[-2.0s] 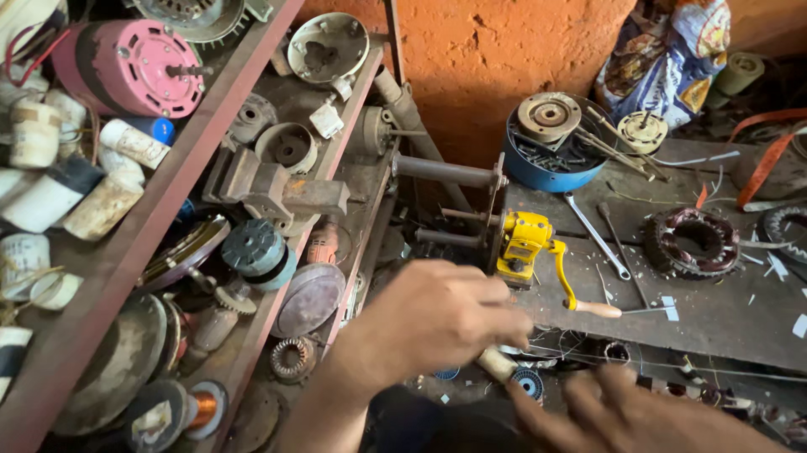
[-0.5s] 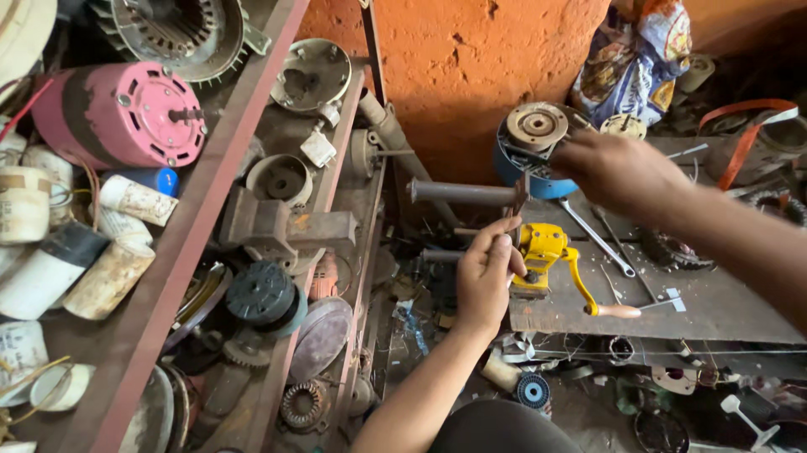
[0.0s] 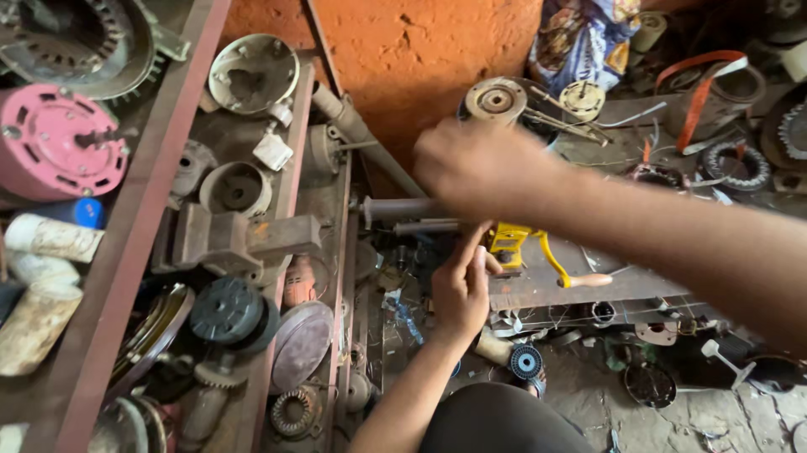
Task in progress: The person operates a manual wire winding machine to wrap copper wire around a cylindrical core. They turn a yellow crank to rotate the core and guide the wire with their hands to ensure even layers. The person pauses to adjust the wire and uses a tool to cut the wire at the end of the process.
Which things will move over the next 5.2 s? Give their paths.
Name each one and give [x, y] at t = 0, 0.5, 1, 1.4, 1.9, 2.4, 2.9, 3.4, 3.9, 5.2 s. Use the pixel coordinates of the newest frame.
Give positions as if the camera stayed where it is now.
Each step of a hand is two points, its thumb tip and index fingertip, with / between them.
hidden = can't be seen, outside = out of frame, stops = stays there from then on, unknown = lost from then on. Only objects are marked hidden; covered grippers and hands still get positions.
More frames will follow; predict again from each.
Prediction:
yellow crank with wooden handle: [565, 279] [565, 279] [565, 279] [576, 280] [570, 257] [575, 236] [582, 233] [593, 215] [583, 190] [563, 218]
left hand: [483, 246]/[488, 220] [487, 252]/[491, 221] [482, 259]/[484, 228] [456, 299]/[467, 288] [457, 335]/[467, 332] [466, 363]/[476, 364] [461, 358]/[472, 359] [466, 360]/[475, 362] [468, 359]/[478, 362] [467, 374]/[478, 377]
right hand: [456, 186]/[452, 170] [493, 172]/[480, 157] [534, 175]/[544, 169] [578, 285]/[585, 268] [564, 270]/[574, 244] [566, 247]/[576, 234] [580, 242]/[585, 226] [589, 215]/[599, 197] [588, 185]/[595, 178] [561, 200]/[564, 210]

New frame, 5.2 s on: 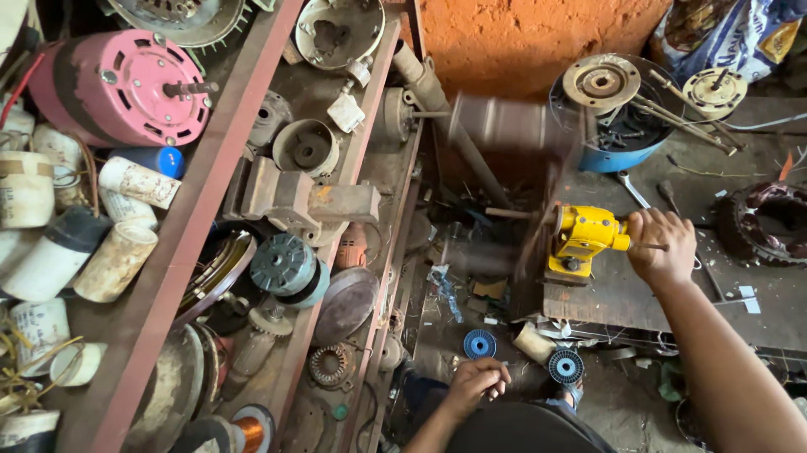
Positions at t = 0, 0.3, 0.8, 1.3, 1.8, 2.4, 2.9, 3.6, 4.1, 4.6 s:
yellow crank with wooden handle: [633, 237] [631, 245] [629, 276] [666, 272] [670, 211] [636, 231] [640, 269] [664, 199] [627, 250] [684, 238]
copper wire coil: hidden hidden hidden hidden hidden [537, 205] [530, 207] [543, 216] [533, 187] [538, 199]
right hand: [636, 217]/[636, 228] [634, 239]/[636, 254] [636, 273]/[631, 294] [697, 248]/[693, 275] [707, 182]/[701, 209] [637, 214]/[639, 225] [662, 256]/[657, 289] [703, 168]/[696, 189] [628, 247]/[639, 249] [738, 213]/[725, 242]

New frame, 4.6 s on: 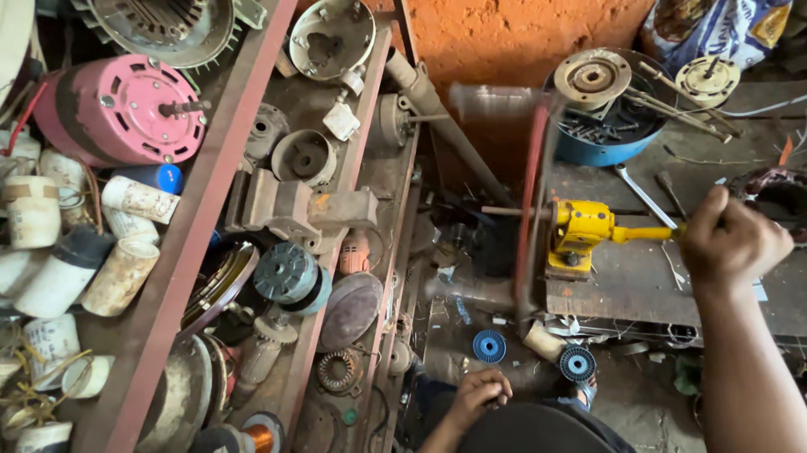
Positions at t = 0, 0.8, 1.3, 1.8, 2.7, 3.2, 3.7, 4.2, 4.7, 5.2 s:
yellow crank with wooden handle: [671, 233] [624, 255] [674, 209] [626, 229] [635, 204] [638, 263] [655, 185] [623, 258] [665, 210] [617, 245]
copper wire coil: [528, 201] [522, 206] [532, 207] [530, 201] [532, 213] [531, 195] [529, 213] [523, 194] [527, 227] [520, 206]
right hand: [720, 206]/[711, 234] [623, 250]/[639, 258] [726, 174]/[709, 197] [627, 218]/[635, 233] [660, 167]/[661, 190] [646, 255]/[658, 275] [694, 157]/[685, 177] [621, 258]/[638, 262] [712, 175]/[700, 190] [618, 238]/[632, 250]

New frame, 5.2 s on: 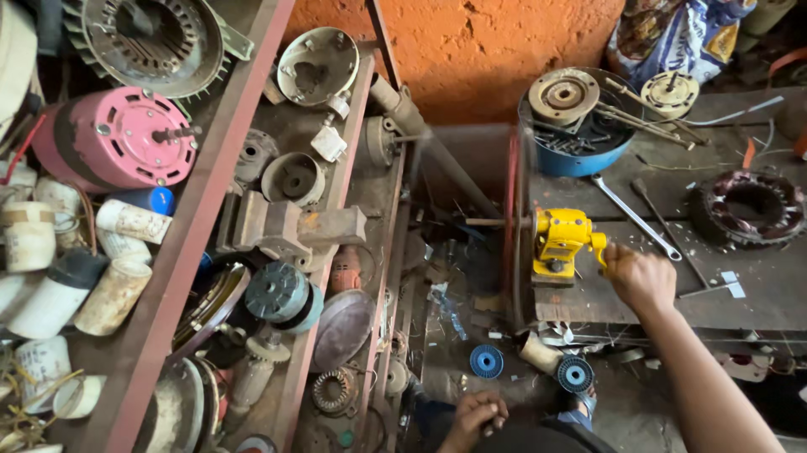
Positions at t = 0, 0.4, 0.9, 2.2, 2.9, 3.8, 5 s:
yellow crank with wooden handle: [605, 260] [653, 265] [616, 236] [615, 270] [625, 215] [650, 216] [648, 218]
copper wire coil: [509, 224] [520, 237] [519, 223] [515, 220] [522, 232] [514, 234] [514, 234]
right hand: [605, 253]/[620, 265] [685, 237]/[685, 260] [618, 201]/[630, 222] [617, 262]/[628, 267] [646, 169]/[652, 194] [687, 182]/[683, 199] [684, 189]/[682, 209]

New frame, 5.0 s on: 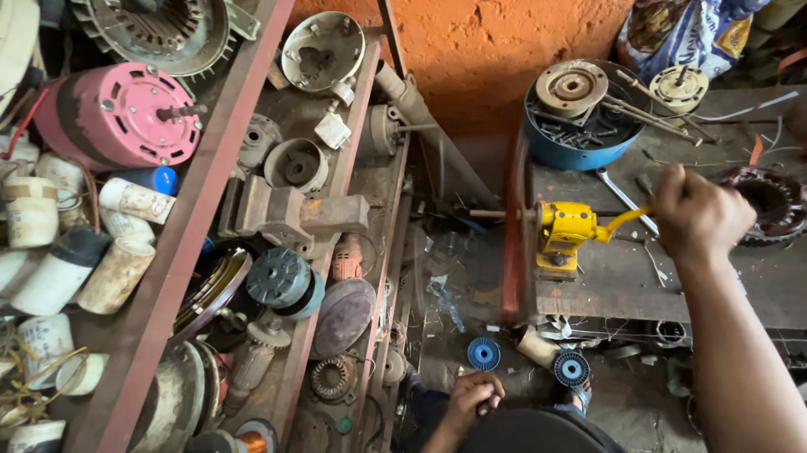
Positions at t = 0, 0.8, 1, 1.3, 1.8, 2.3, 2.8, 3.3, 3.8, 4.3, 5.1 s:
yellow crank with wooden handle: [646, 210] [619, 252] [610, 264] [604, 262] [613, 289] [613, 289] [613, 289] [613, 289] [613, 289] [613, 289] [608, 265]
metal winding frame with two cylindrical pegs: [514, 218] [524, 223] [518, 227] [519, 214] [516, 220] [518, 225] [517, 234] [518, 222] [514, 221] [514, 217] [516, 213]
copper wire coil: [512, 226] [526, 211] [514, 221] [519, 208] [510, 222] [513, 229] [515, 228] [510, 216] [509, 213] stops
left hand: [487, 389]/[499, 393] [489, 357]/[499, 362] [488, 351]/[495, 354] [490, 359]/[500, 365] [500, 370]/[509, 373] [479, 341]/[484, 325] [513, 283]/[513, 254] [498, 244]/[494, 224] [503, 256]/[508, 245] [506, 259]/[512, 246] [509, 302]/[479, 278]
right hand: [682, 182]/[679, 202] [620, 232]/[629, 252] [620, 244]/[625, 259] [602, 267]/[609, 272] [506, 316]/[526, 298] [504, 343]/[523, 286] [506, 332]/[505, 325] [501, 305]/[497, 300] [495, 318]/[498, 319] [486, 327]/[489, 323] [589, 280]/[618, 246]

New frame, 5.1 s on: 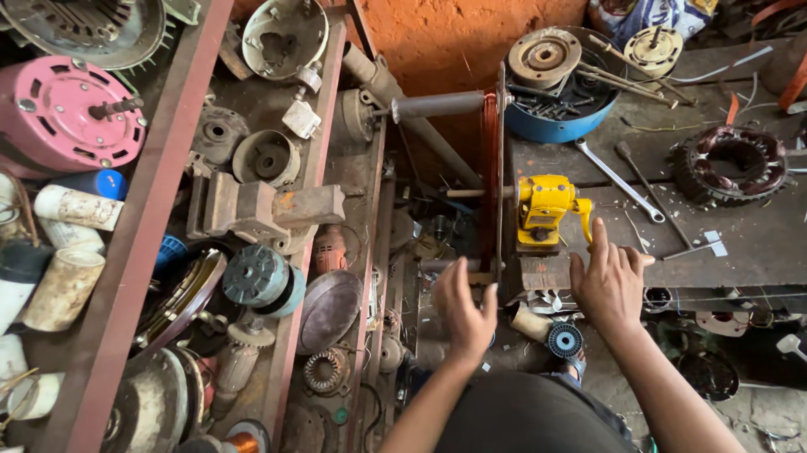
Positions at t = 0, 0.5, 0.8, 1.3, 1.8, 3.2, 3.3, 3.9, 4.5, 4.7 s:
yellow crank with wooden handle: [591, 239] [589, 227] [591, 226] [595, 223] [609, 187] [591, 215] [584, 225] [592, 251] stops
metal winding frame with two cylindrical pegs: [494, 193] [495, 190] [492, 190] [491, 191] [490, 200] [498, 204] [493, 214] [494, 204] [487, 192] [479, 199]
copper wire coil: [489, 186] [490, 182] [487, 182] [491, 186] [491, 210] [493, 188] [494, 216] [489, 207] [482, 186] [477, 193]
left hand: [492, 285]/[460, 263] [475, 319]/[488, 313] [474, 349]/[483, 350] [470, 349]/[477, 353] [471, 342]/[478, 344] [469, 335]/[475, 339] [469, 333]/[475, 337] [477, 342]/[484, 346] [434, 282]/[428, 264] [475, 247]/[468, 229]
right hand: [572, 256]/[600, 219] [582, 243]/[590, 200] [597, 242]/[591, 194] [606, 236]/[586, 192] [614, 153]/[629, 162] [587, 189]/[595, 208] [588, 197]/[597, 216] [498, 304]/[506, 288] [475, 310]/[464, 299] [482, 333]/[472, 314]

